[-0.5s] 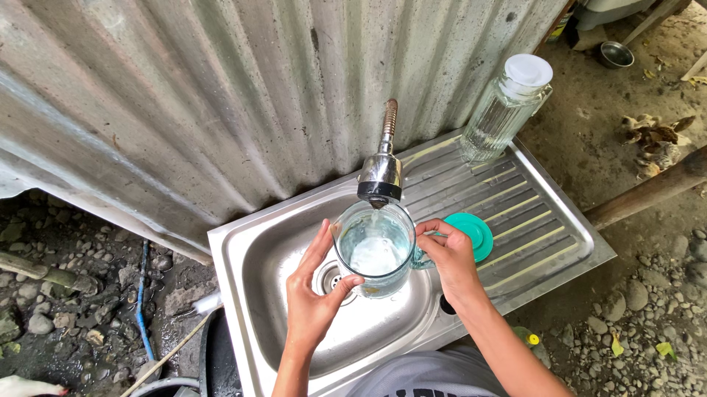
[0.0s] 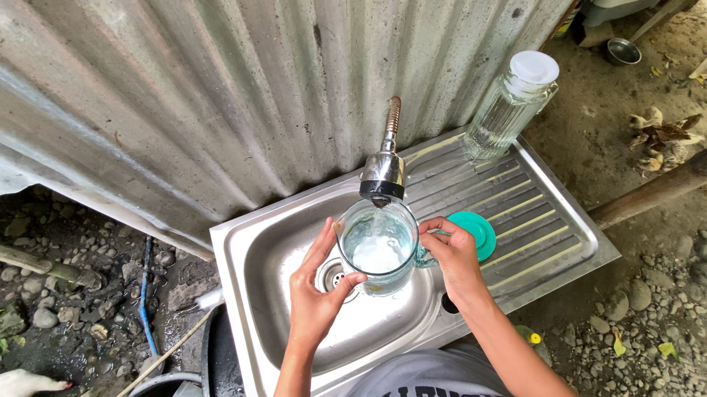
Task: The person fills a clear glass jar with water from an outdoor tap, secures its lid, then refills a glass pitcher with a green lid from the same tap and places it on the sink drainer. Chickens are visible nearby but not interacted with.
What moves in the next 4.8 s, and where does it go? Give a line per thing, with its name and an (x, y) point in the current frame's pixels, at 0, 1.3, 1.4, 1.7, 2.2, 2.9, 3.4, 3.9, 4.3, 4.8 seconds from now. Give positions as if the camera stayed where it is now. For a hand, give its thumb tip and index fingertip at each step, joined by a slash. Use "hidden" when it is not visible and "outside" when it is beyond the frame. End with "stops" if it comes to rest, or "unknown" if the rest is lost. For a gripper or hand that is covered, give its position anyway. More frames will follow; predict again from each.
blue-tinted glass pitcher: (378, 246) (379, 252) (379, 252) (380, 251) (383, 248) (383, 249) (385, 250) (384, 250) (382, 251) (393, 253)
left hand: (366, 277)/(335, 228) (341, 206)/(342, 193) (348, 201)/(359, 186) (363, 184)/(370, 179) (361, 186)/(362, 184) (370, 190)/(371, 186) (365, 190)/(359, 188) (368, 194)/(361, 191) (373, 196)/(367, 193) (376, 200)/(380, 192)
right hand: (420, 238)/(419, 232) (424, 244)/(426, 239) (425, 243)/(427, 238) (427, 241)/(429, 237) (430, 238)/(433, 236) (431, 239)/(432, 238) (431, 240)/(435, 240) (430, 240)/(433, 239) (430, 240)/(431, 238) (442, 250)/(445, 249)

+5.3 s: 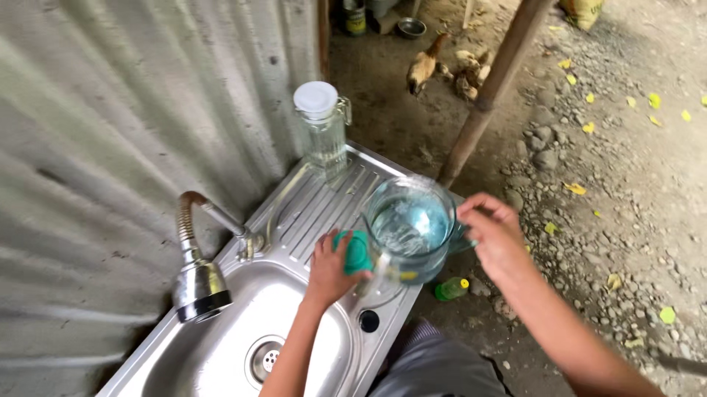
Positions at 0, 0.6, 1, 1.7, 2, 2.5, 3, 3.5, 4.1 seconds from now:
blue-tinted glass pitcher: (408, 230) (379, 239) (369, 240) (375, 244) (377, 244) (378, 247) (385, 249) (373, 264) (303, 231)
green plastic lid: (352, 253) (295, 350) (363, 238) (384, 214) (384, 214) (384, 216) (372, 231) (361, 245) (281, 209)
left hand: (368, 275)/(349, 231) (317, 344)/(259, 347) (388, 259)/(312, 238) (415, 249)/(354, 201) (414, 260)/(356, 196) (410, 258)/(361, 185) (418, 213)/(386, 169) (335, 284)/(338, 273) (250, 235)/(274, 243)
right hand: (460, 216)/(465, 211) (410, 210)/(412, 207) (389, 212)/(392, 208) (386, 210)/(379, 211) (386, 208)/(380, 211) (388, 208)/(382, 213) (390, 215)/(391, 220) (382, 221)/(384, 215) (315, 196)/(327, 193)

